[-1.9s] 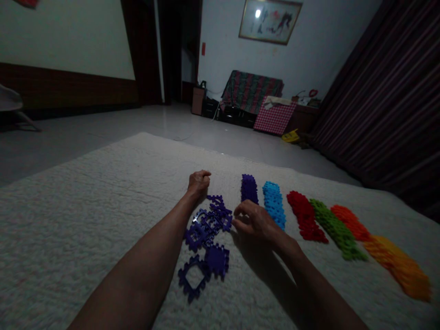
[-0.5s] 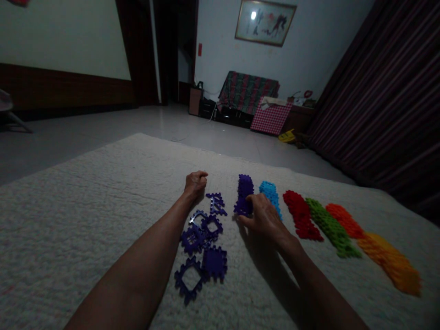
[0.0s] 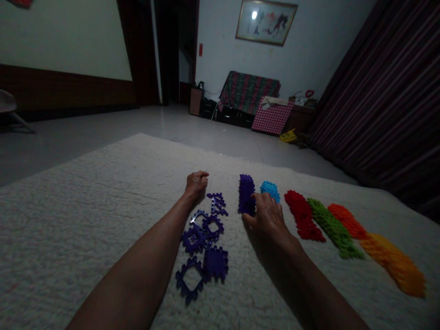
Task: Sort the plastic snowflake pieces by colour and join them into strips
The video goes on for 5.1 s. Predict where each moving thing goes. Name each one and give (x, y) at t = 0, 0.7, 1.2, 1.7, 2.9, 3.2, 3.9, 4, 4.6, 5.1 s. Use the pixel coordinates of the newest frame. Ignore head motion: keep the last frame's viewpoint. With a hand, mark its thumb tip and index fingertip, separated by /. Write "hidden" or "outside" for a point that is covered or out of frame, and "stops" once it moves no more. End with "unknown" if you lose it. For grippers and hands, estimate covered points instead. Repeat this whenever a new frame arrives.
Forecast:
purple square frame piece: (213, 226) (213, 226) (213, 226) (214, 228) (228, 230) (228, 230) (248, 214) stops
left hand: (204, 180)/(208, 175) (204, 183)/(209, 178) (191, 202)/(199, 194) (193, 201)/(201, 195) stops
right hand: (247, 213)/(249, 199) (231, 218)/(226, 218) (232, 227)/(226, 219) (224, 234)/(213, 231) (222, 228)/(233, 219) (225, 236)/(225, 219) (245, 218)/(247, 201) (246, 218)/(247, 202) (245, 213)/(247, 200) (241, 214)/(243, 201)

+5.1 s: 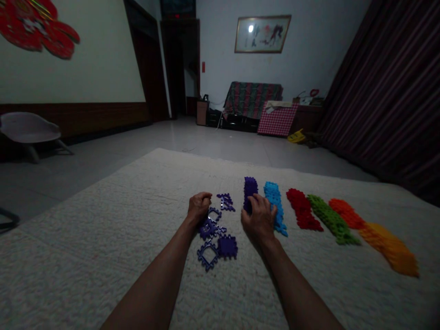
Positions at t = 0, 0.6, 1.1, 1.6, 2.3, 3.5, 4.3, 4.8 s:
purple square frame piece: (214, 215) (213, 214) (219, 213) (223, 221) (240, 208) hidden hidden hidden
purple square piece with small hole: (208, 230) (208, 230) (208, 230) (208, 230) (208, 230) (208, 230) (205, 224) (244, 226)
left hand: (207, 200)/(212, 196) (205, 198)/(210, 193) (205, 199)/(210, 194) (205, 198)/(211, 194) (206, 199)/(210, 194) (204, 195)/(206, 191) (198, 193)/(200, 188) (200, 194)/(202, 189)
right hand: (246, 209)/(247, 198) (222, 222)/(213, 218) (223, 220)/(218, 223) (231, 227)/(226, 228) (243, 216)/(237, 201) unknown

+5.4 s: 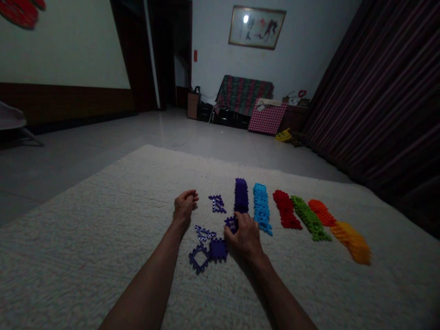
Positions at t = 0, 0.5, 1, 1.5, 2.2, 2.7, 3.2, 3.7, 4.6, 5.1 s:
purple square piece with small hole: (232, 225) (232, 229) (242, 214) (242, 212) hidden hidden hidden hidden hidden hidden
solid purple square piece: (218, 250) (218, 250) (218, 250) (218, 250) (217, 250) (232, 236) (234, 235) (241, 215) hidden hidden
right hand: (230, 225)/(234, 214) (239, 238)/(227, 221) (244, 219)/(241, 205) (243, 220)/(241, 205) (224, 255)/(216, 243) (236, 235)/(231, 225) (236, 243)/(232, 227) (243, 221)/(241, 209) (217, 259)/(208, 252) (213, 263)/(204, 261)

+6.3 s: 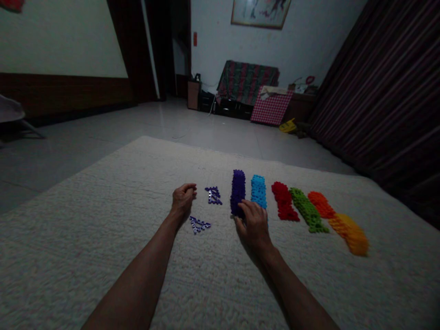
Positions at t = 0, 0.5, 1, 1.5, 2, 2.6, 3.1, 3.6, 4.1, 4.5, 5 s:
purple triangle piece: (213, 192) (213, 192) (218, 206) (220, 217) (229, 230) (229, 230) (229, 230) (229, 230) (225, 230) (224, 228) (225, 226)
purple triangle piece: (214, 200) (214, 200) (218, 211) (217, 221) (220, 235) stops
left hand: (195, 189)/(196, 186) (207, 193)/(209, 184) (217, 211)/(222, 204) (210, 217)/(213, 208) (216, 213)/(219, 205) (215, 196)/(220, 194) (200, 184)/(202, 182) stops
right hand: (239, 216)/(238, 205) (237, 219)/(235, 206) (237, 230)/(231, 215) (222, 239)/(223, 221) (243, 238)/(239, 229) (240, 215)/(247, 201) (240, 216)/(243, 202) (240, 215)/(243, 201) (230, 226)/(226, 223) (226, 230)/(220, 226) (229, 223)/(222, 217)

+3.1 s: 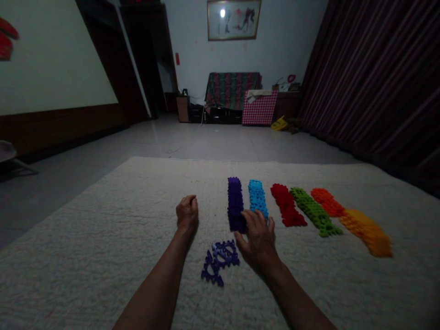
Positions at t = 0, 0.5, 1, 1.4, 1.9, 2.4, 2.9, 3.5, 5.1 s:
purple triangle piece: (230, 249) (230, 249) (225, 250) (223, 249) (224, 246) (228, 238) hidden hidden hidden
right hand: (240, 230)/(241, 214) (239, 230)/(240, 213) (229, 245)/(225, 242) (226, 251)/(218, 246) (228, 242)/(220, 235) (232, 240)/(223, 238) unknown

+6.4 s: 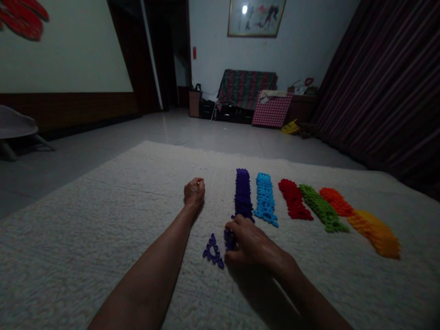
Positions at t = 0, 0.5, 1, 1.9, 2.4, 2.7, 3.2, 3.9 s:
purple triangle piece: (230, 239) (240, 216) (238, 217) hidden hidden hidden hidden hidden
purple triangle piece: (213, 252) (213, 252) (213, 252) (215, 234) (219, 235) (220, 236) (240, 218) (240, 217)
right hand: (233, 252)/(227, 235) (236, 218)/(243, 205) (229, 222)/(227, 213) (222, 234)/(210, 234) (225, 243)/(213, 224) (225, 241)/(213, 224) (244, 224)/(239, 205) (237, 222)/(233, 205)

